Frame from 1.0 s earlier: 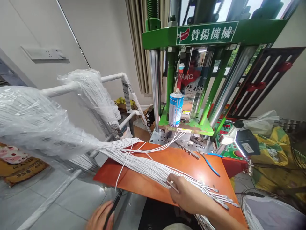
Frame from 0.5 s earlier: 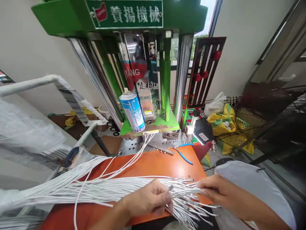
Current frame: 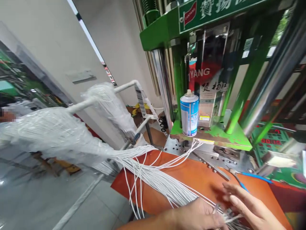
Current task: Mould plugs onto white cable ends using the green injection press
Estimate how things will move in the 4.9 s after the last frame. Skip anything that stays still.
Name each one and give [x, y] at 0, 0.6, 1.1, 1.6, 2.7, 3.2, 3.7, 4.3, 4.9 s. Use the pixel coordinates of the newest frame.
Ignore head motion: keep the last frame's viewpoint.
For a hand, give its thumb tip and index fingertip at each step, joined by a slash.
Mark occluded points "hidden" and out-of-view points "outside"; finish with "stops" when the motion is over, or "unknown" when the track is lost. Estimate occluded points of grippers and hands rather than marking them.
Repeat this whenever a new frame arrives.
metal connector jig bar: [211, 166] [209, 167] [207, 169] [209, 168] [207, 169] [205, 170] stops
set of four white cables: [224, 218] [196, 183] [197, 184] [196, 181] [196, 177] [193, 180] stops
left hand: [230, 220]/outside [209, 175]/[204, 184] [212, 181]/[206, 185] [205, 171]/[200, 176] [202, 162]/[198, 170] [205, 167]/[199, 173] unknown
right hand: [224, 203]/[217, 198] [219, 181]/[217, 183] [217, 184]/[215, 189] [218, 181]/[218, 188] [217, 180]/[216, 185] [214, 184]/[213, 188] [217, 181]/[215, 185] [215, 184]/[217, 191] unknown

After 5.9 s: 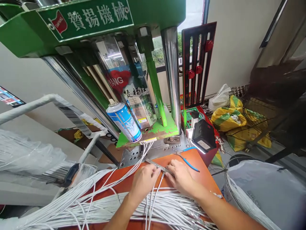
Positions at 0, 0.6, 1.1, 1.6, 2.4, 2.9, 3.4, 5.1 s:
set of four white cables: [146, 149] [148, 148] [149, 145] [147, 145] [152, 179] [109, 168] hidden hidden
set of four white cables: [156, 181] [155, 180] [155, 180] [155, 180] [155, 180] [155, 180] [154, 179] [154, 152]
left hand: [159, 167]/[155, 176] [147, 153]/[147, 157] [146, 152]/[148, 156] [150, 147]/[151, 148] [148, 185]/[151, 192] [113, 166]/[119, 167] [156, 197]/[159, 183] [151, 145]/[152, 138]
right hand: [167, 173]/[168, 175] [165, 153]/[163, 150] unknown

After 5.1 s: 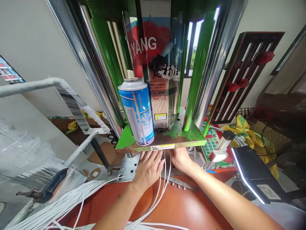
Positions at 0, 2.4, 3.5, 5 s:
set of four white cables: [164, 170] [154, 166] stops
right hand: [168, 145]/[164, 142] outside outside/[159, 227] outside

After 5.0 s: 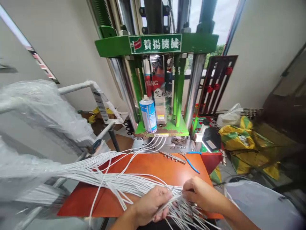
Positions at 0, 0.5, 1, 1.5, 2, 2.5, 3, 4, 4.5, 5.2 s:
set of four white cables: [168, 203] [162, 184] [157, 170] [161, 172] [161, 173] [162, 170] [163, 171] [162, 171] stops

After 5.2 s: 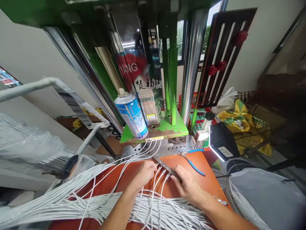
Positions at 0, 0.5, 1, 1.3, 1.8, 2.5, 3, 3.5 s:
metal connector jig bar: hidden hidden hidden hidden hidden hidden [157, 155] [167, 155]
set of four white cables: [150, 148] [150, 148] [150, 148] [150, 148] [152, 143] [155, 144] [159, 177] [158, 194]
set of four white cables: [159, 180] [159, 181] [160, 180] [158, 178] [160, 187] stops
left hand: [158, 164]/[155, 172] [155, 164]/[156, 171] [165, 177]/[164, 179] [166, 180]/[168, 186] [157, 156]/[152, 149] [156, 151]/[153, 147] [159, 182]/[158, 193] [149, 211]/[137, 222]
right hand: [173, 176]/[172, 176] [174, 178]/[175, 179] [173, 176]/[171, 176] [173, 174]/[171, 178] [168, 132]/[167, 130] [167, 130]/[166, 131] [174, 156]/[175, 159] [178, 159]/[179, 162]

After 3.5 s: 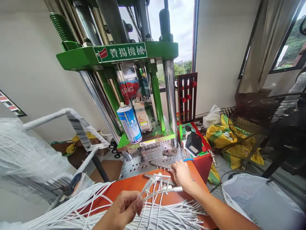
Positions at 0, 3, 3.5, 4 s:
set of four white cables: [156, 204] [152, 162] [150, 172] [152, 171]
left hand: [145, 199]/[136, 216] [153, 154]/[153, 150] [148, 155]/[152, 150] [149, 155]/[151, 154]

